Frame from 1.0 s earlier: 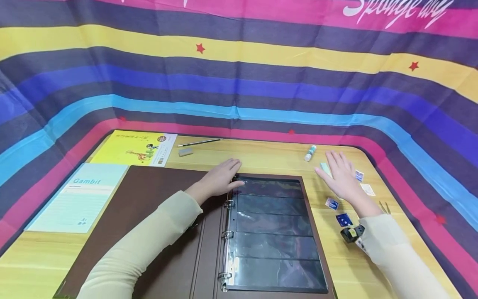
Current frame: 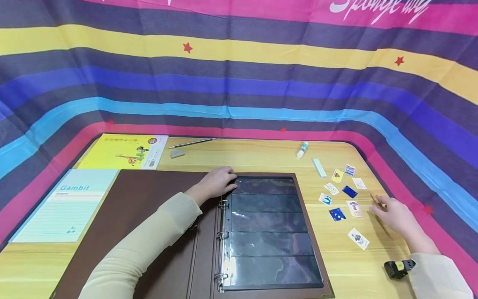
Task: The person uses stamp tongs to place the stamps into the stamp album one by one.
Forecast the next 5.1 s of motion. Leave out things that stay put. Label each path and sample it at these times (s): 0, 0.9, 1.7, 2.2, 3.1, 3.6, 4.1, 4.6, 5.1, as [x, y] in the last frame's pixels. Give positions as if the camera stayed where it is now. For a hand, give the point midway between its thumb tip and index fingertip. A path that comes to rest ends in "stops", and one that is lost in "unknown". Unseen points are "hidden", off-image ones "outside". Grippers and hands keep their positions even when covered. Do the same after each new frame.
metal stamp tongs: [377, 204] [375, 204] [353, 208] [349, 219] [334, 207] [332, 193] [287, 167] [259, 162] [254, 168]
dark blue stamp with white spots: [337, 214] [337, 214] [337, 214] [332, 217] [330, 219] [324, 203] [276, 175] [250, 168] [246, 175]
right hand: [375, 205] [380, 208] [358, 213] [354, 222] [335, 210] [334, 194] [289, 169] [262, 163] [257, 170]

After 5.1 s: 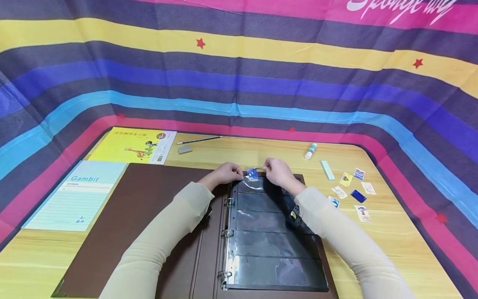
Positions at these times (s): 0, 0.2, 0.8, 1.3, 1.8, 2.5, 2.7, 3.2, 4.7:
metal stamp tongs: [262, 169] [262, 173] [261, 173] [258, 174] [258, 173] [256, 174] [260, 171] [304, 169] [346, 205]
dark blue stamp with white spots: [252, 174] [252, 179] [252, 181] [251, 181] [251, 182] stops
right hand: [264, 169] [263, 174] [261, 172] [259, 173] [257, 173] [256, 175] [261, 171] [306, 172] [347, 208]

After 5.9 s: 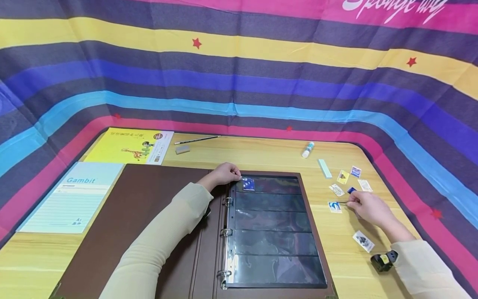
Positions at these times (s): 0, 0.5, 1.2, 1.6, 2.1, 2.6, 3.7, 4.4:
metal stamp tongs: [344, 203] [334, 182] [273, 164] [271, 171] [270, 173] [269, 177] [335, 179] [338, 187]
white stamp with light blue picture: [335, 207] [322, 187] [263, 169] [261, 177] [263, 182] stops
right hand: [351, 206] [340, 185] [277, 164] [275, 171] [273, 172] [272, 176] [339, 181] [341, 189]

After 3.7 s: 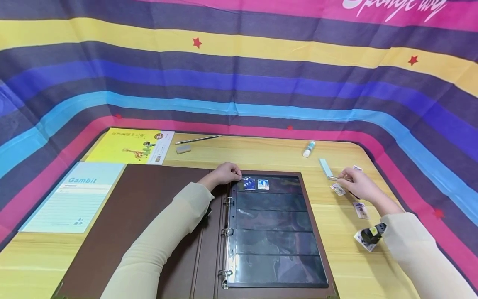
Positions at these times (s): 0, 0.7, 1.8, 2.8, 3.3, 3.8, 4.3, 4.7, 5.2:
metal stamp tongs: [336, 179] [339, 186] [347, 191] [342, 188] [308, 164] [284, 164] [284, 174] stops
small cream patterned stamp: [338, 189] [334, 189] [331, 191] [330, 193] [296, 169] [273, 170] [276, 181] stops
right hand: [340, 181] [342, 188] [352, 195] [349, 190] [314, 164] [288, 164] [289, 174] [289, 173] [285, 174]

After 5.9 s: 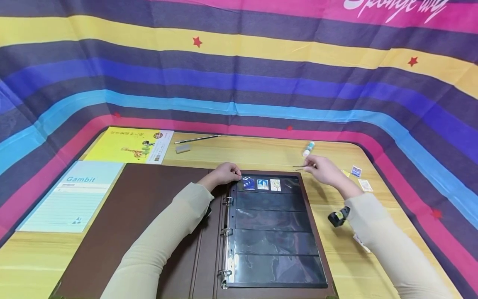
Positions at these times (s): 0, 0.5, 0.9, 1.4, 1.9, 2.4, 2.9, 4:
metal stamp tongs: [302, 167] [350, 180] [368, 204] [359, 202] [354, 202] [355, 209] [367, 207] [351, 202]
pale pink stamp with a figure: [361, 211] [361, 211] [361, 211] [350, 204] [344, 203] [344, 203] [347, 202] [337, 200]
left hand: [239, 178] [239, 178] [239, 178] [239, 178] [237, 174] [240, 196] stops
right hand: [305, 168] [358, 184] [375, 209] [364, 205] [360, 206] [361, 215] [373, 214] [358, 208]

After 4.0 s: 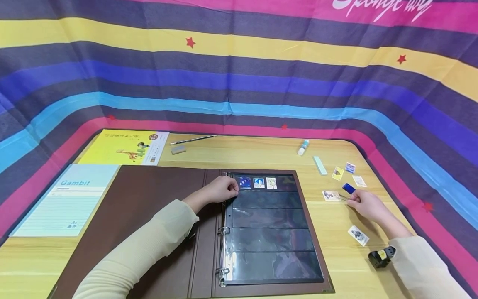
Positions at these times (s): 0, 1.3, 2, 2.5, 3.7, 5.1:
metal stamp tongs: [345, 198] [345, 199] [296, 175] [262, 173] [258, 185] [332, 190]
pale pink stamp with a figure: [332, 196] [337, 206] [284, 180] [250, 178] [249, 196] [249, 198]
right hand: [352, 204] [351, 203] [301, 179] [265, 175] [259, 186] [337, 193]

